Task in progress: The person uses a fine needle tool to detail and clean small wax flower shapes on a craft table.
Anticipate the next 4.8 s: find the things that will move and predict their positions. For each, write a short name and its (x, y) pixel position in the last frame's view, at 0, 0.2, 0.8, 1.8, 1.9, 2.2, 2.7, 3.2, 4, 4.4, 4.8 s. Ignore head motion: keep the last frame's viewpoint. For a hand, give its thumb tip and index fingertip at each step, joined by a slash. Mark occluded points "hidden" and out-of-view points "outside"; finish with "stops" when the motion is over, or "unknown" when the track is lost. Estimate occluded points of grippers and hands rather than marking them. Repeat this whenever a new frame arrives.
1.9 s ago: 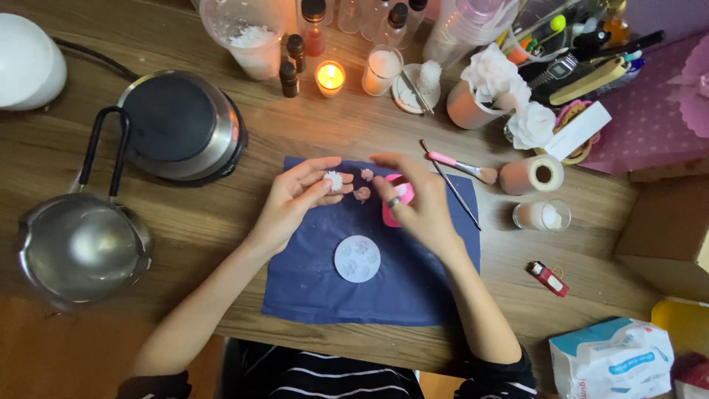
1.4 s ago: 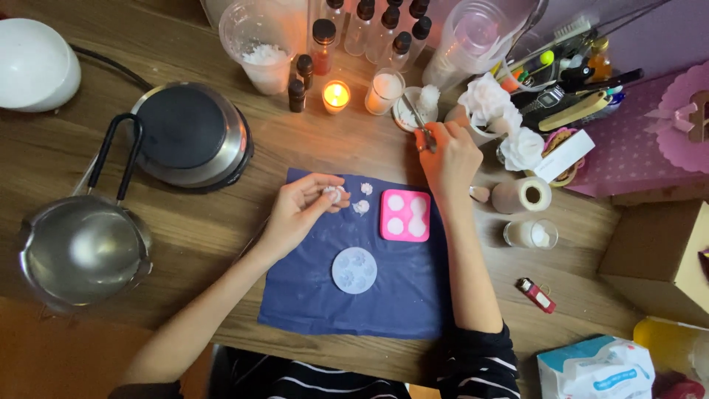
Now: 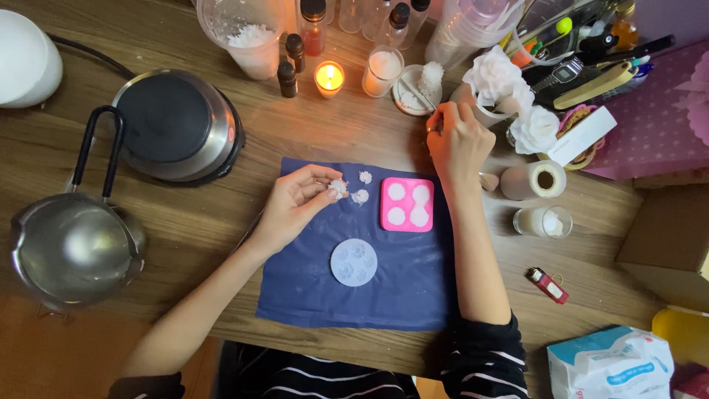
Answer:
white wax daisy flower: (338, 190) (338, 187) (339, 190) (346, 215) (347, 216) (348, 219) (346, 220) (344, 217) (333, 189) (338, 199) (342, 200)
thin metal craft blade: (419, 96) (426, 100) (387, 204) (389, 209) (388, 210) (376, 208) (378, 211) (372, 212) (388, 208) (416, 213) (420, 212)
left hand: (338, 193)/(342, 178) (337, 193)/(341, 176) (337, 188)/(341, 176) (342, 217)/(349, 201) (342, 219)/(348, 203) (344, 222)/(347, 205) (343, 222)/(348, 210) (340, 219)/(347, 202) (330, 187)/(337, 178) (340, 205)/(346, 196) (344, 209)/(351, 192)
right hand: (442, 115)/(440, 121) (435, 116)/(435, 119) (396, 212)/(391, 212) (405, 213)/(394, 213) (407, 214)/(399, 215) (402, 209)/(396, 218) (382, 222)/(385, 220) (383, 220)/(380, 222) (397, 211)/(396, 217) (421, 211)/(424, 218) (423, 211)/(426, 218)

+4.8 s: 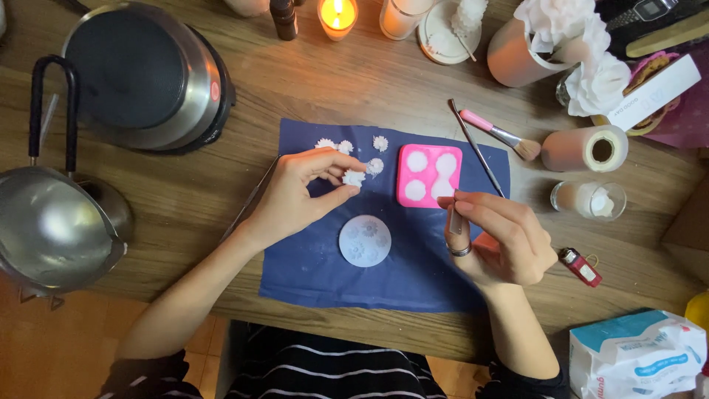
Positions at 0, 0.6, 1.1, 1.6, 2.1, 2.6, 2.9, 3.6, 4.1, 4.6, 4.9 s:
small white wax flower: (380, 143) (380, 143) (380, 143) (380, 143) (380, 143) (380, 143) (380, 143) (366, 172) (360, 196) (366, 212) (368, 217)
thin metal craft blade: (455, 213) (455, 212) (454, 212) (454, 213) (452, 213) (458, 213) (470, 197) (441, 188) (404, 206) (400, 206) (399, 208)
left hand: (355, 189)/(364, 169) (358, 195)/(365, 170) (344, 185)/(360, 164) (339, 163)/(337, 167) (348, 181)/(350, 157) (352, 151)/(353, 139) (376, 150)/(375, 136) (370, 177)/(376, 150) (358, 196)/(362, 181) (370, 214)/(372, 202) (368, 217)/(371, 208)
right hand: (454, 200)/(457, 208) (452, 198)/(455, 205) (452, 201)/(454, 205) (449, 203)/(452, 208) (449, 203)/(452, 208) (454, 199)/(458, 205) (467, 182)/(475, 186) (446, 185)/(450, 185) (409, 195)/(402, 203) (397, 201)/(395, 209) (396, 203)/(393, 209)

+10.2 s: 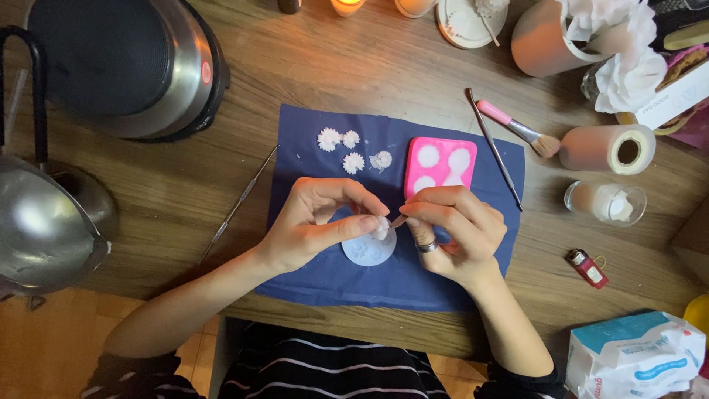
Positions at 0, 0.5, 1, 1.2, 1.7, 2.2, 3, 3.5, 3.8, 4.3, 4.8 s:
small white wax flower: (380, 227) (378, 222) (377, 221) (378, 221) (376, 218) (374, 212) (378, 214) (378, 208) (381, 215) (385, 230) (385, 233)
thin metal craft blade: (403, 218) (400, 215) (398, 214) (399, 214) (406, 220) (415, 209) (415, 202) (424, 213) (407, 224) stops
left hand: (380, 226)/(390, 217) (377, 216)/(388, 211) (378, 216)/(387, 210) (380, 217)/(388, 211) (375, 211)/(383, 205) (372, 206)/(380, 199) (376, 212)/(388, 204) (373, 208)/(384, 195) (376, 214)/(390, 205) (381, 227)/(394, 221) (382, 228)/(395, 225)
right hand: (410, 206)/(405, 214) (411, 201)/(405, 211) (409, 203)/(403, 209) (406, 203)/(402, 211) (409, 217)/(409, 213) (404, 215)/(418, 206) (410, 193)/(431, 196) (410, 212)/(426, 210) (403, 217)/(408, 222) stops

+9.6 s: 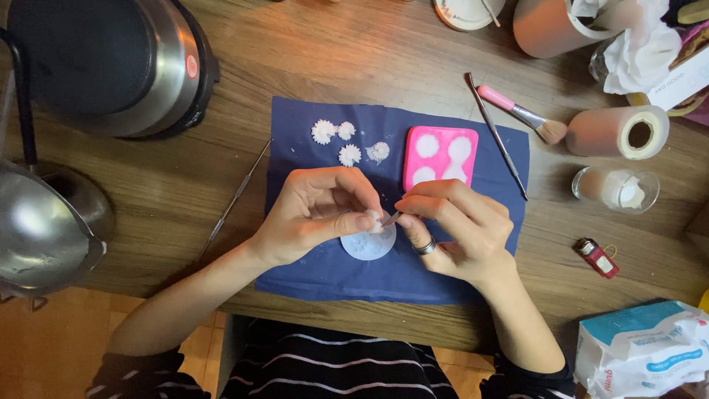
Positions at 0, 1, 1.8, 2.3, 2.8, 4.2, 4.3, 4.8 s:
right hand: (403, 208)/(402, 212) (404, 207)/(400, 212) (408, 201)/(404, 212) (398, 213)/(397, 221) (393, 219)/(396, 223) (390, 231)/(392, 236) (388, 233)/(392, 237) (393, 217)/(394, 220)

